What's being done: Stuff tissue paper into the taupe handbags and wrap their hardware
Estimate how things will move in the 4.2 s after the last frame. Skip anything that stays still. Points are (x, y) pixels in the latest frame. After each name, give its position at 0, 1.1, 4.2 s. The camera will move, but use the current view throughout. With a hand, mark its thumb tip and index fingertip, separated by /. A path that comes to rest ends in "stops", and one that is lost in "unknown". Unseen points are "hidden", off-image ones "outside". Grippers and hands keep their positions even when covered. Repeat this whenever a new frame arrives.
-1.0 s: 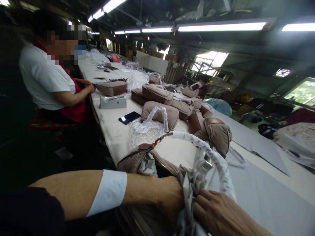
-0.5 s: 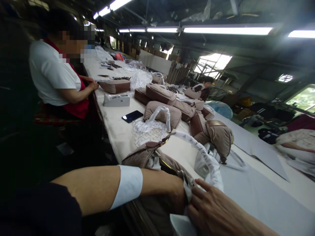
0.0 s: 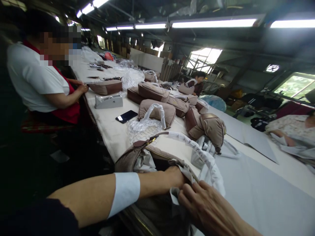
taupe handbag with white-wrapped strap: (155, 200) (164, 190) (167, 176)
crumpled gray tissue paper: (176, 195) (176, 173) (174, 162)
left hand: (187, 185)/(181, 182) (163, 164)/(161, 158) (146, 160)/(146, 158)
right hand: (187, 201)/(184, 199) (202, 202)/(201, 202) unknown

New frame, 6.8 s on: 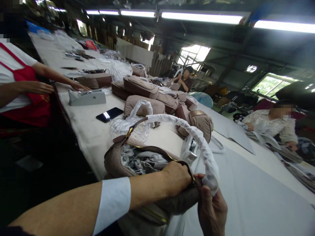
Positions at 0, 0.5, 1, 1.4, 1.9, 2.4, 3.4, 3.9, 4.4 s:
taupe handbag with white-wrapped strap: (155, 195) (155, 197) (156, 202) (159, 208) (156, 209) (161, 200) (150, 186) (167, 182) (173, 171)
crumpled gray tissue paper: (144, 163) (140, 161) (140, 167) (143, 168) (143, 169) (141, 165) hidden hidden hidden
left hand: (186, 183)/(184, 183) (177, 180)/(178, 180) (187, 190)/(192, 185) (194, 196)/(192, 193) (198, 198)/(194, 196) (180, 184)/(182, 186) (134, 141)/(133, 142) (123, 119)/(119, 122) (131, 152)/(135, 142)
right hand: (202, 187)/(199, 177) (205, 190)/(199, 179) (206, 192)/(202, 181) (211, 195)/(204, 182) (200, 199)/(200, 185) (210, 196)/(205, 189) unknown

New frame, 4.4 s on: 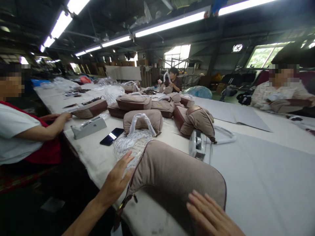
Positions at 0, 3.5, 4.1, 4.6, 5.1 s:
taupe handbag with white-wrapped strap: (177, 177) (185, 177) (192, 201) (190, 201) (186, 193)
small white paper sleeve: hidden (164, 164) (184, 178) (190, 179) (176, 177)
left hand: (132, 169)/(135, 158) (168, 163)/(166, 164) (186, 180)/(187, 178) (188, 177)/(185, 180) (173, 176)/(172, 178)

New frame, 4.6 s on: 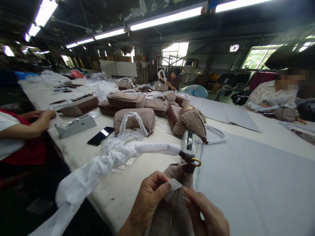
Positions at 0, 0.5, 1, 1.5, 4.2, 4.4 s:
taupe handbag with white-wrapped strap: (172, 210) (168, 202) (170, 202) (170, 204) (175, 204) (172, 204)
small white paper sleeve: (173, 186) (161, 182) (164, 179) (162, 183) (164, 177) (163, 176)
left hand: (171, 184)/(169, 186) (158, 181)/(157, 183) (164, 176)/(163, 179) (163, 181)/(159, 185) (169, 179)/(172, 174) (165, 178)/(167, 173)
right hand: (187, 199)/(180, 191) (188, 173)/(179, 169) (188, 173)/(180, 170) (188, 175)/(181, 171) (173, 170)/(171, 175) (174, 170)/(173, 175)

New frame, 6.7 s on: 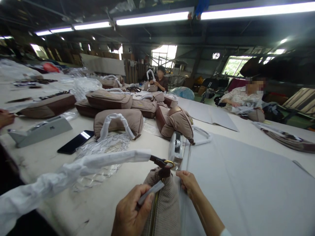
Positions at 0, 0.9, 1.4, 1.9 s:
taupe handbag with white-wrapped strap: (161, 206) (153, 224) (154, 235) outside
small white paper sleeve: (152, 191) (156, 195) (158, 197) (162, 197)
piece of clear tape: (175, 173) (158, 198) (161, 204) (165, 202)
left hand: (150, 193)/(151, 194) (154, 201)/(156, 197) (155, 202)/(159, 206) (158, 199)/(159, 220)
right hand: (176, 168)/(181, 174) (154, 195)/(167, 207) (162, 206)/(164, 206) (166, 202)/(171, 206)

